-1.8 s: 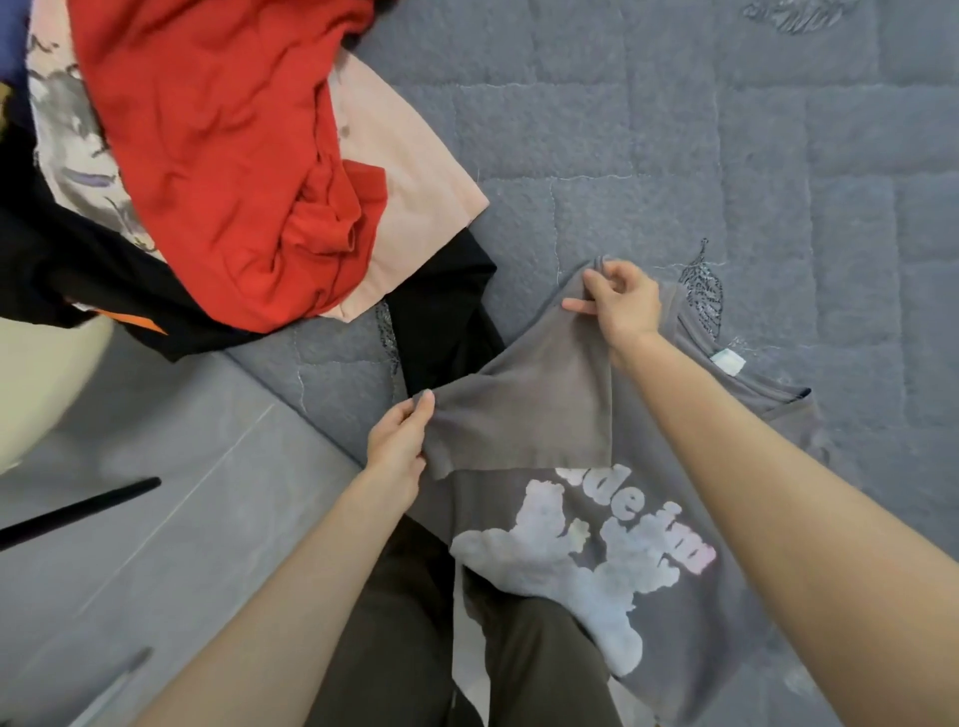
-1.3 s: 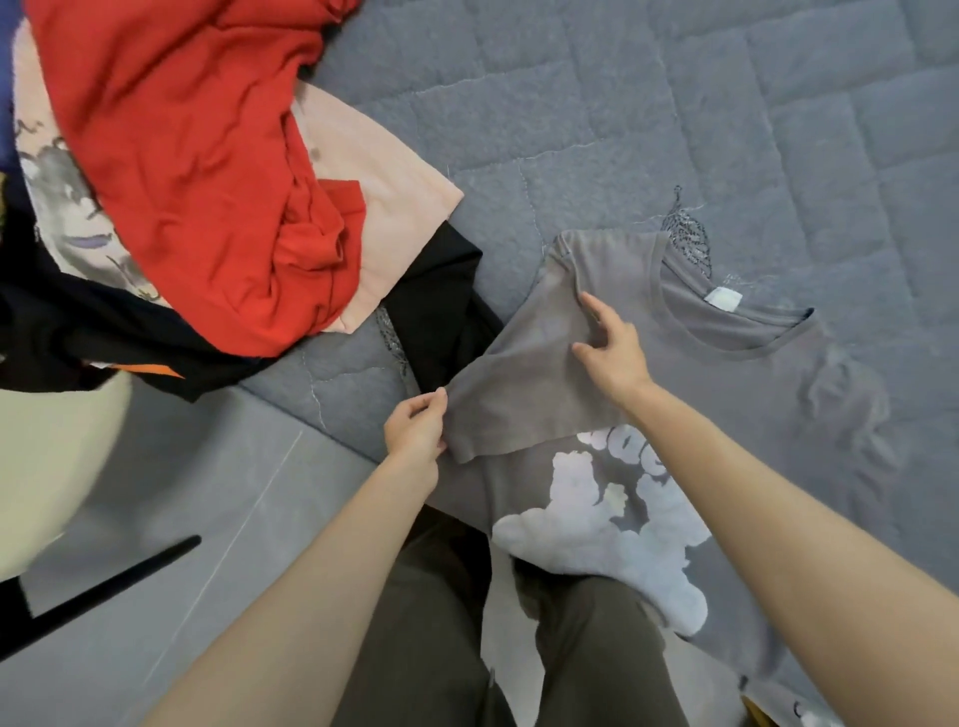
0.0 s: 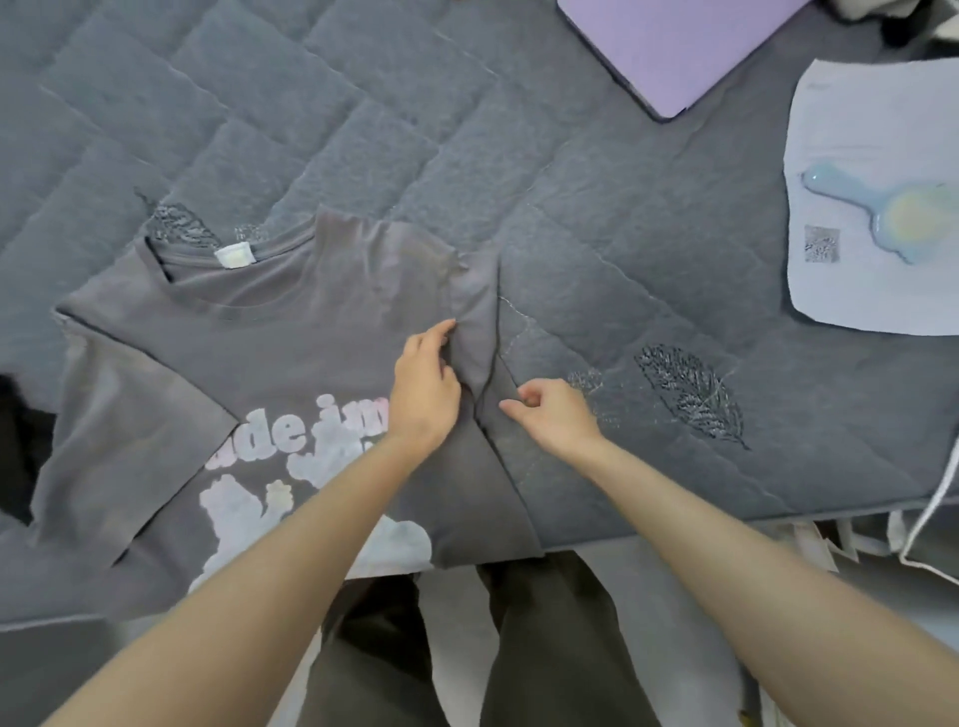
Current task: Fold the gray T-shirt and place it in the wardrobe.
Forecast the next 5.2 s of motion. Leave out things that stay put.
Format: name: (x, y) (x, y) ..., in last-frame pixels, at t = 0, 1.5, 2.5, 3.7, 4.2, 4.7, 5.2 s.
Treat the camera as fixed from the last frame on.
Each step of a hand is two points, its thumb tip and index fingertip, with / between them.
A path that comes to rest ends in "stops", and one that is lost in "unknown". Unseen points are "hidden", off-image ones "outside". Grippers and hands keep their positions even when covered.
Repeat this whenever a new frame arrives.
gray printed T-shirt: (285, 427) (298, 431) (272, 429) (268, 439) (252, 504) (288, 538) (278, 534)
left hand: (435, 365)/(449, 320) (379, 342)/(402, 323) (312, 333)/(294, 367) (95, 341)/(116, 281) (82, 492)/(123, 447) (130, 667)/(188, 639) (134, 501)/(130, 468)
right hand: (503, 403)/(515, 410) (443, 462)/(439, 445) (443, 255)/(452, 258) (351, 305)/(357, 281) (397, 428)/(374, 419) (457, 600)/(437, 568) (392, 468)/(381, 411)

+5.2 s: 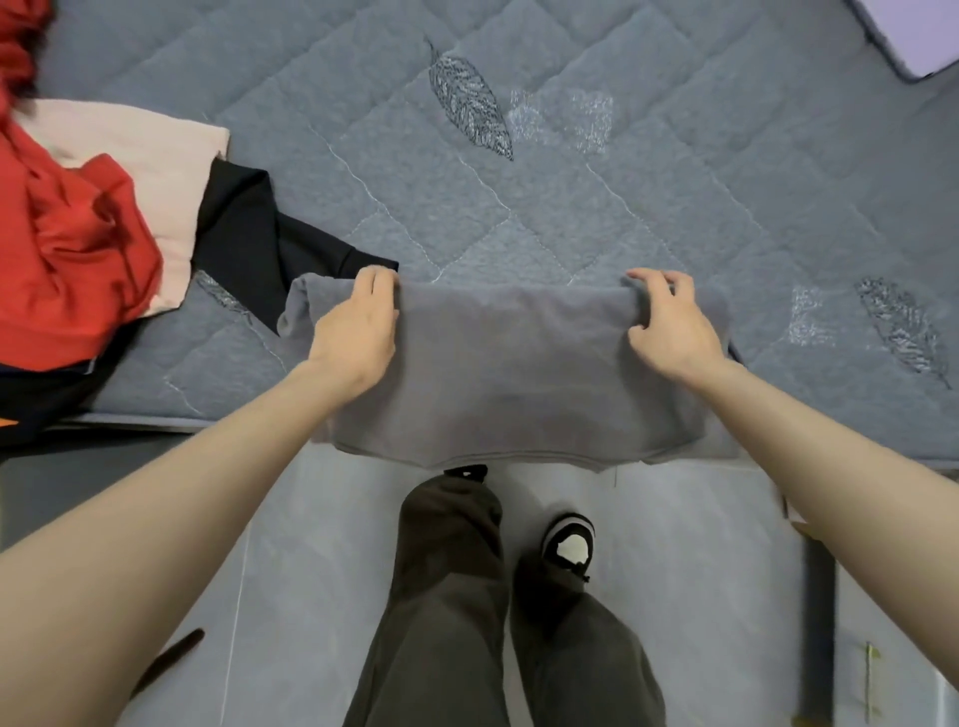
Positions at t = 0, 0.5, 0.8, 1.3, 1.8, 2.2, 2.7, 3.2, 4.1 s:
gray printed T-shirt: (512, 375) (518, 346) (532, 279) (570, 172) (563, 205) (558, 242) (547, 282) (545, 278) (599, 296)
left hand: (392, 309)/(389, 280) (361, 262)/(372, 246) (367, 121)/(390, 101) outside (412, 111)/(433, 83) (367, 283)/(410, 233) (407, 337)/(419, 284) (598, 246)/(633, 203) (698, 186)/(669, 189)
right hand: (640, 328)/(631, 277) (671, 281)/(677, 267) (714, 168)/(716, 150) (760, 28)/(758, 9) (731, 153)/(735, 128) (696, 344)/(697, 326) (680, 395)/(681, 374) (673, 330)/(676, 303) (676, 345)/(673, 350)

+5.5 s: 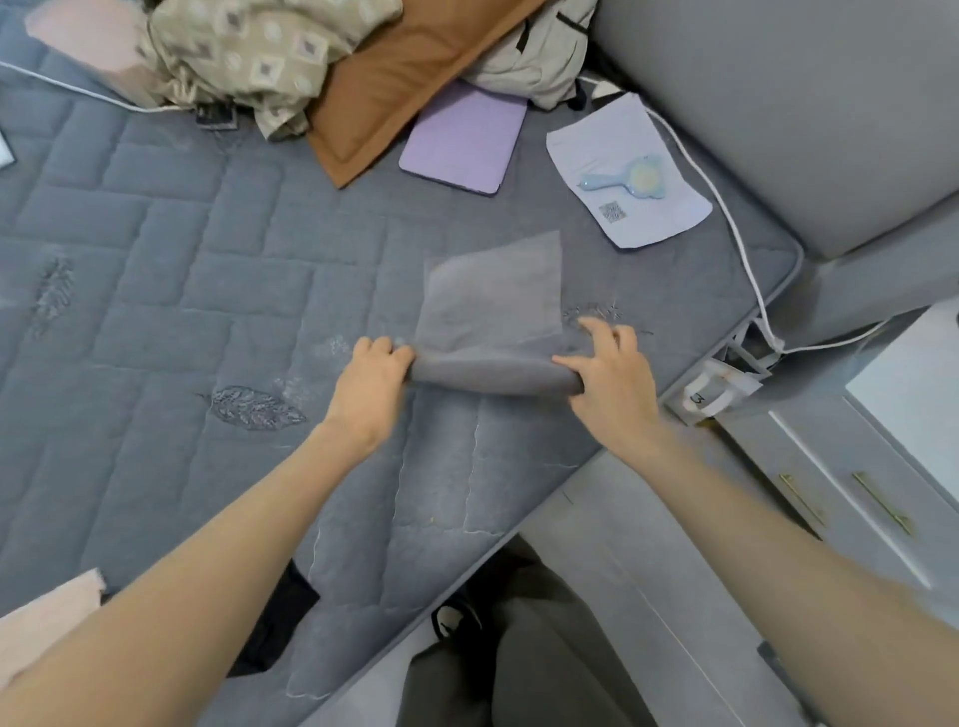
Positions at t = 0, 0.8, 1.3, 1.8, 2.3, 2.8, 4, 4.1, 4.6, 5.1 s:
gray printed T-shirt: (491, 327) (497, 382) (495, 373) (495, 378) (496, 389) (560, 496) hidden hidden hidden hidden
left hand: (400, 369)/(407, 355) (430, 341)/(422, 343) (466, 350)/(467, 319) (455, 354)/(427, 332) (448, 341)/(429, 344) (506, 417)/(484, 396) unknown
right hand: (577, 385)/(556, 353) (545, 370)/(575, 360) (531, 351)/(548, 322) (533, 360)/(568, 333) (546, 365)/(581, 354) (653, 506)/(691, 496) unknown

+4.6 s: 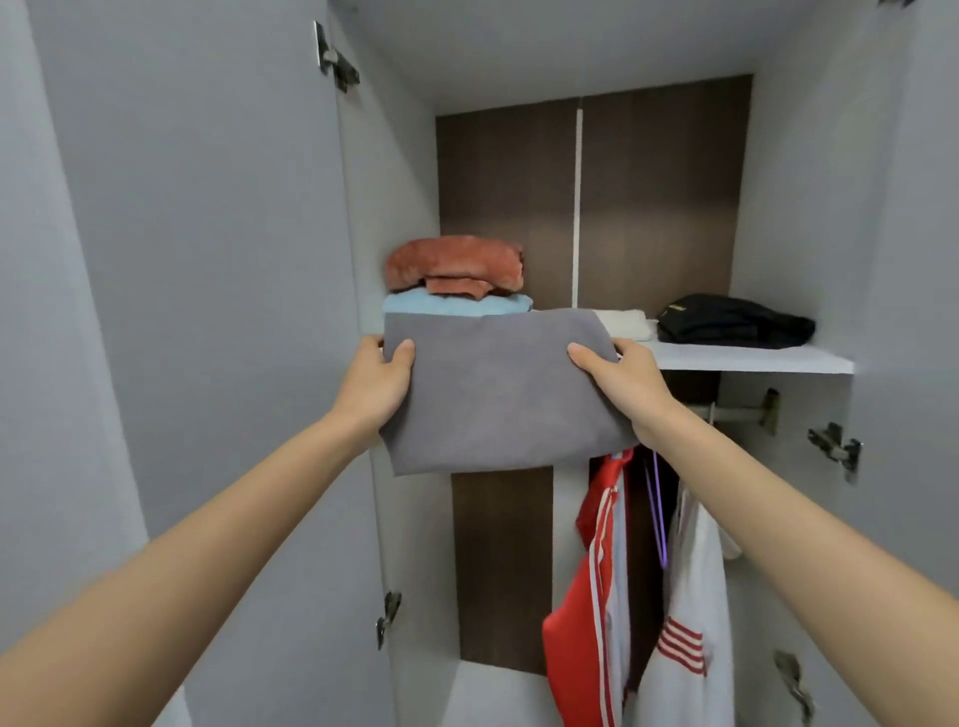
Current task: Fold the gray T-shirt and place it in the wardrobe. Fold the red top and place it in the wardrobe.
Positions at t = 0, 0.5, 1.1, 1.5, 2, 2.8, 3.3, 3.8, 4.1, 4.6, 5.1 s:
gray printed T-shirt: (502, 390) (574, 306) (587, 293) (588, 315) (589, 314) (582, 310) (582, 310) (582, 310) hidden hidden hidden
left hand: (407, 335)/(400, 341) (502, 259)/(502, 262) (530, 273)/(525, 266) (575, 286)/(571, 283) (576, 295)/(576, 286) (554, 349)/(569, 325) (677, 539)/(702, 494) outside unknown
right hand: (570, 339)/(584, 341) (635, 271)/(645, 279) (632, 265)/(632, 278) (598, 289)/(597, 273) (610, 296)/(610, 291) (661, 352)/(646, 338) (830, 650)/(791, 601) unknown

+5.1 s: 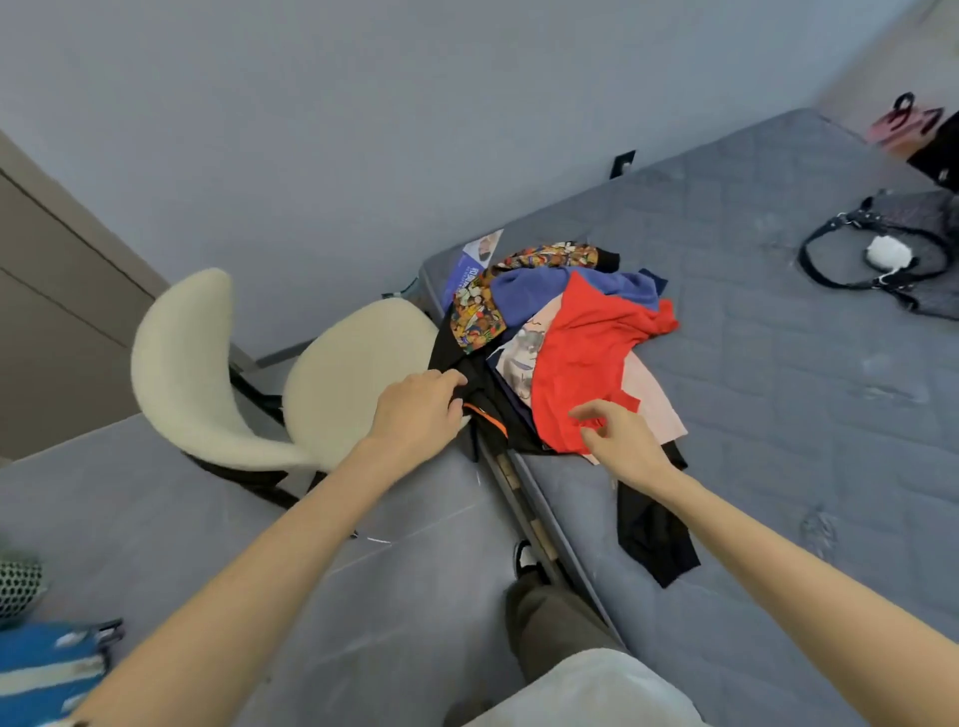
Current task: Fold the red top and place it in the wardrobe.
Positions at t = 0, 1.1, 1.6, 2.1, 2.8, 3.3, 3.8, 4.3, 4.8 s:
red polo top: (587, 357) (589, 352) (651, 373) outside outside outside outside outside outside
left hand: (458, 391)/(464, 371) (568, 365)/(587, 352) (638, 414)/(686, 397) (775, 720)/(779, 695) outside (841, 620)/(879, 612) outside outside outside
right hand: (588, 431)/(570, 415) (618, 407)/(611, 406) (725, 471)/(712, 455) outside outside outside outside outside outside

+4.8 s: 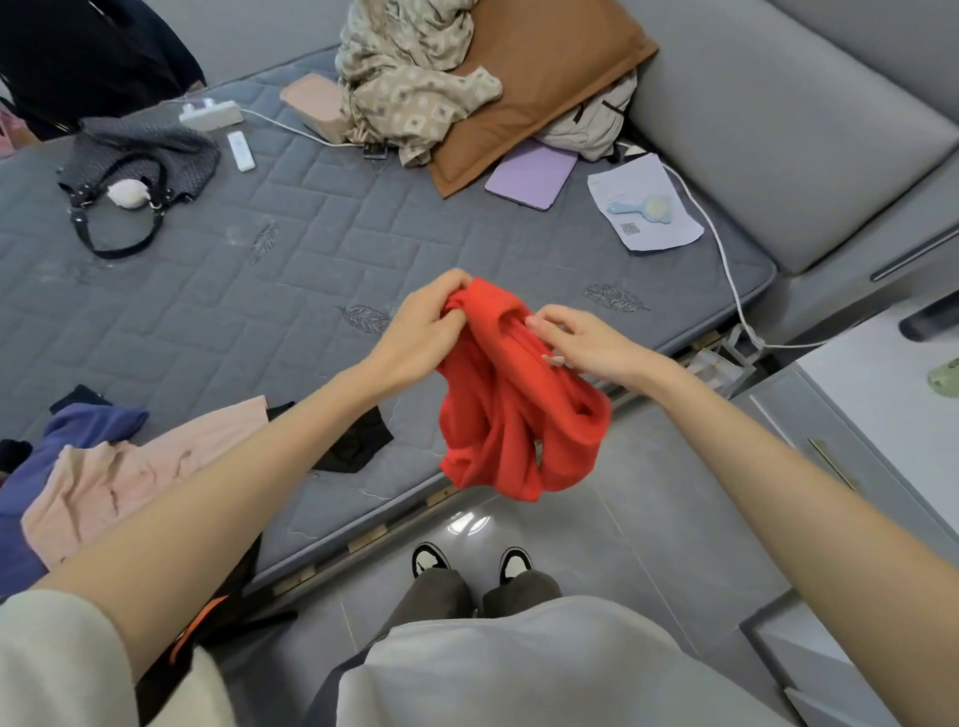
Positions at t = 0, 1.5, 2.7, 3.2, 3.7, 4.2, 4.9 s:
red polo top: (517, 393) (510, 351) (520, 259) (517, 299) (507, 296) (478, 297) (477, 284)
left hand: (455, 312)/(480, 306) (418, 284)/(418, 294) (439, 347)/(469, 327) (442, 416)/(447, 408) (423, 366)/(426, 379) (375, 346)/(370, 349) (431, 340)/(421, 338)
right hand: (526, 317)/(523, 334) (614, 278)/(604, 290) (601, 333)/(595, 332) (567, 395)/(558, 398) (457, 329)/(450, 327) (422, 342)/(429, 331) (447, 310)/(430, 315)

